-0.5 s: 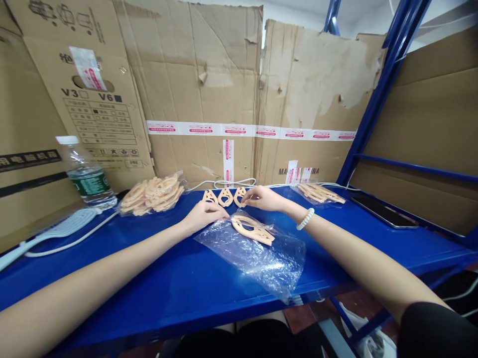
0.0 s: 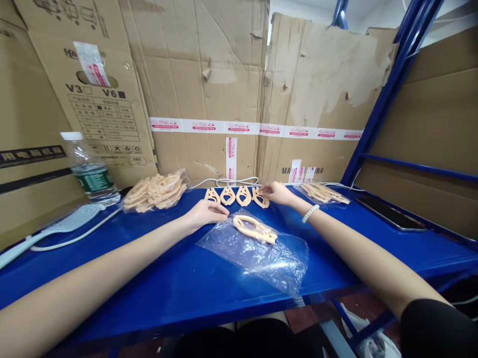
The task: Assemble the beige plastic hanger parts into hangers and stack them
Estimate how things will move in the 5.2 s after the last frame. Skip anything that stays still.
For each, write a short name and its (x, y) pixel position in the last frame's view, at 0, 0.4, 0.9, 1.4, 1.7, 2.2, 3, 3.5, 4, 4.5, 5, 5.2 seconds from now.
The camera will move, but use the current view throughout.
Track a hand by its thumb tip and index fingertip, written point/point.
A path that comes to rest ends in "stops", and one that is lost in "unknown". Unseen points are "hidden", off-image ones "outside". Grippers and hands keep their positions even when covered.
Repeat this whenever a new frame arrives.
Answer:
clear plastic bag: (258, 254) (259, 254) (259, 255) (256, 253) (255, 253) (254, 255) (256, 264) (259, 265) (259, 268) (257, 269) (253, 267) (252, 268)
beige folding hanger: (261, 197) (260, 197) (274, 205) (329, 239) (294, 271) (238, 257) (225, 256) stops
beige folding hanger: (243, 196) (243, 196) (243, 196) (243, 196) (243, 196) (243, 196) (243, 196) (243, 197) (260, 205) (280, 209) (294, 247) (304, 274)
right hand: (258, 196)/(257, 192) (265, 197)/(253, 191) (288, 204)/(281, 204) (380, 248)/(360, 235) (343, 294)/(319, 272) (264, 272)/(258, 273) (275, 199)/(263, 202) (243, 198)/(236, 193) (270, 206)/(258, 203) (291, 210)/(286, 208) unknown

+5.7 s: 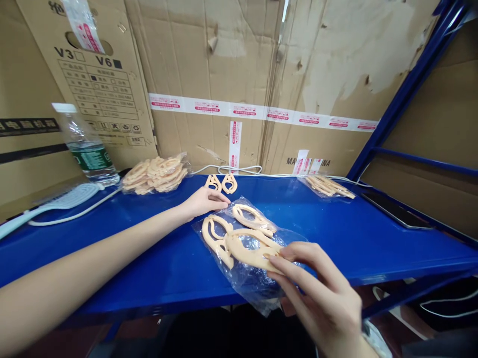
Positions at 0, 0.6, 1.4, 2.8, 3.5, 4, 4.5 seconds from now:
clear plastic bag: (249, 257) (250, 255) (251, 262) (247, 266) (253, 262) stops
beige folding hanger: (255, 249) (219, 241) stops
beige folding hanger: (229, 184) (229, 184) (228, 184) (274, 248) (250, 220) stops
beige folding hanger: (213, 183) (213, 183) (213, 183) (213, 183) (213, 183) (212, 185) (227, 189)
left hand: (230, 207)/(231, 204) (229, 208)/(231, 205) (228, 208)/(230, 206) (228, 208)/(230, 206) (228, 208)/(231, 206) (228, 205)/(228, 204) (224, 197)/(229, 197)
right hand: (283, 270)/(271, 262) (241, 264)/(220, 261) (238, 181)/(225, 179) (296, 278)/(286, 290) (255, 224)/(267, 228) (217, 182)/(205, 179) (233, 191)/(230, 189)

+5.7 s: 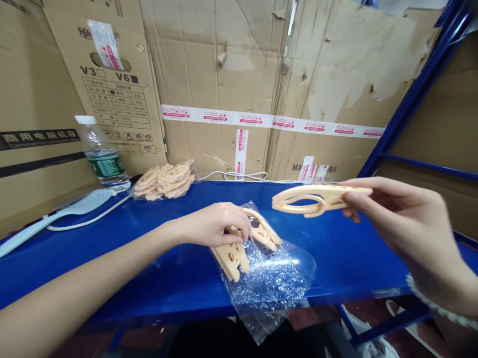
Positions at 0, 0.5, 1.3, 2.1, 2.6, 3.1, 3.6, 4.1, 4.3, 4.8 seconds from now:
clear plastic bag: (263, 272) (265, 271) (254, 254) (253, 265) (254, 254) (253, 246) (255, 248) (263, 265) (261, 270) (260, 260)
beige folding hanger: (263, 230) (263, 230) (263, 230) (260, 224) (259, 228) (254, 224) (255, 226) (263, 234) (264, 237) (268, 240)
beige folding hanger: (317, 200) (334, 279) (237, 242) (235, 245) (236, 243) (247, 248) (237, 244) (240, 248) stops
left hand: (246, 238)/(248, 246) (247, 230)/(250, 235) (242, 221)/(247, 228) (246, 224)/(245, 227) (244, 215)/(248, 220) (239, 247)/(245, 251) (268, 322)/(271, 263) (218, 315)/(258, 281) (225, 319)/(255, 283) (253, 298)/(265, 286)
right hand: (344, 196)/(339, 188) (372, 294)/(356, 284) (258, 269)/(244, 257) (265, 266)/(247, 259) (273, 249)/(268, 248) (276, 241)/(273, 245) (304, 246)/(292, 244) (315, 313)/(302, 292) (308, 321)/(298, 293) (312, 296)/(298, 297)

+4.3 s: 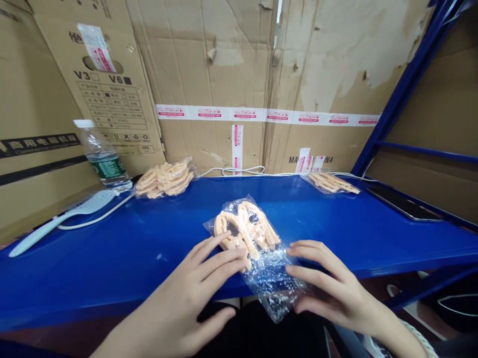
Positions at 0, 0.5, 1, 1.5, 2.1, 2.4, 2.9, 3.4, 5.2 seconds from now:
clear plastic bag: (258, 257) (256, 247) (244, 248) (241, 248) (245, 244) (244, 246) (246, 254) (253, 277) (369, 244)
beige folding hanger: (258, 225) (262, 227) (261, 234) (261, 236) (261, 233) (261, 234) (261, 237) (271, 259) hidden
beige folding hanger: (235, 236) (237, 237) (234, 242) (233, 243) (234, 241) (233, 242) (232, 245) (237, 252) hidden
left hand: (225, 297)/(250, 264) (249, 277)/(259, 266) (231, 271)/(238, 262) (223, 268)/(241, 265) (239, 288)/(252, 267) (241, 282)/(254, 261) (233, 284)/(252, 273) (223, 293)/(240, 275) (285, 228)/(312, 214)
right hand: (300, 296)/(289, 272) (301, 274)/(289, 274) (274, 248)/(269, 248) (284, 238)/(276, 237) (280, 234)/(272, 236) (282, 235)/(279, 246) (284, 289)/(278, 256) (283, 304)/(271, 299) unknown

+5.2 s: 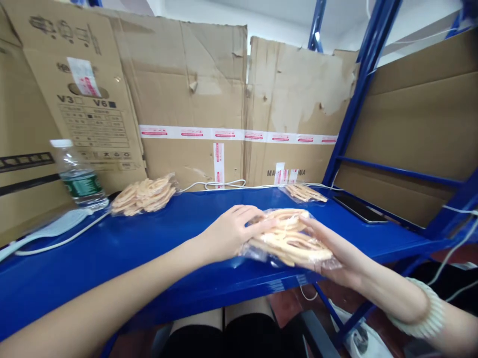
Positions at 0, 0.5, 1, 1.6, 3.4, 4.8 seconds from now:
clear plastic bag: (290, 241) (316, 192) (307, 186) (307, 189) (303, 189) (303, 189)
clear plastic bag: (149, 192) (149, 192) (149, 192) (149, 192) (147, 195) (215, 221)
bunch of beige folding hangers: (152, 193) (152, 193) (152, 193) (152, 193) (150, 198) (211, 222)
left hand: (255, 237)/(276, 223) (308, 196)/(310, 187) (302, 187)/(304, 182) (299, 192)/(305, 184) (125, 191)/(121, 198) (192, 222)/(203, 219)

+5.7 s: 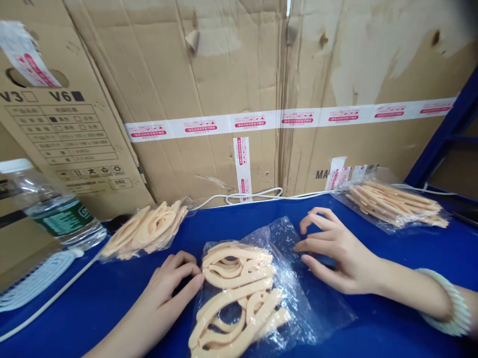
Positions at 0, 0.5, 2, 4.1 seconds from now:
clear plastic bag: (261, 293) (261, 297) (190, 185) (160, 221)
bunch of beige folding hangers: (238, 298) (245, 298) (291, 287) (286, 282)
left hand: (203, 274)/(202, 289) (205, 261)/(197, 290) (148, 162)/(142, 168) unknown
right hand: (306, 259)/(299, 261) (298, 263)/(286, 267) (295, 242)/(280, 230) (292, 240)/(281, 235)

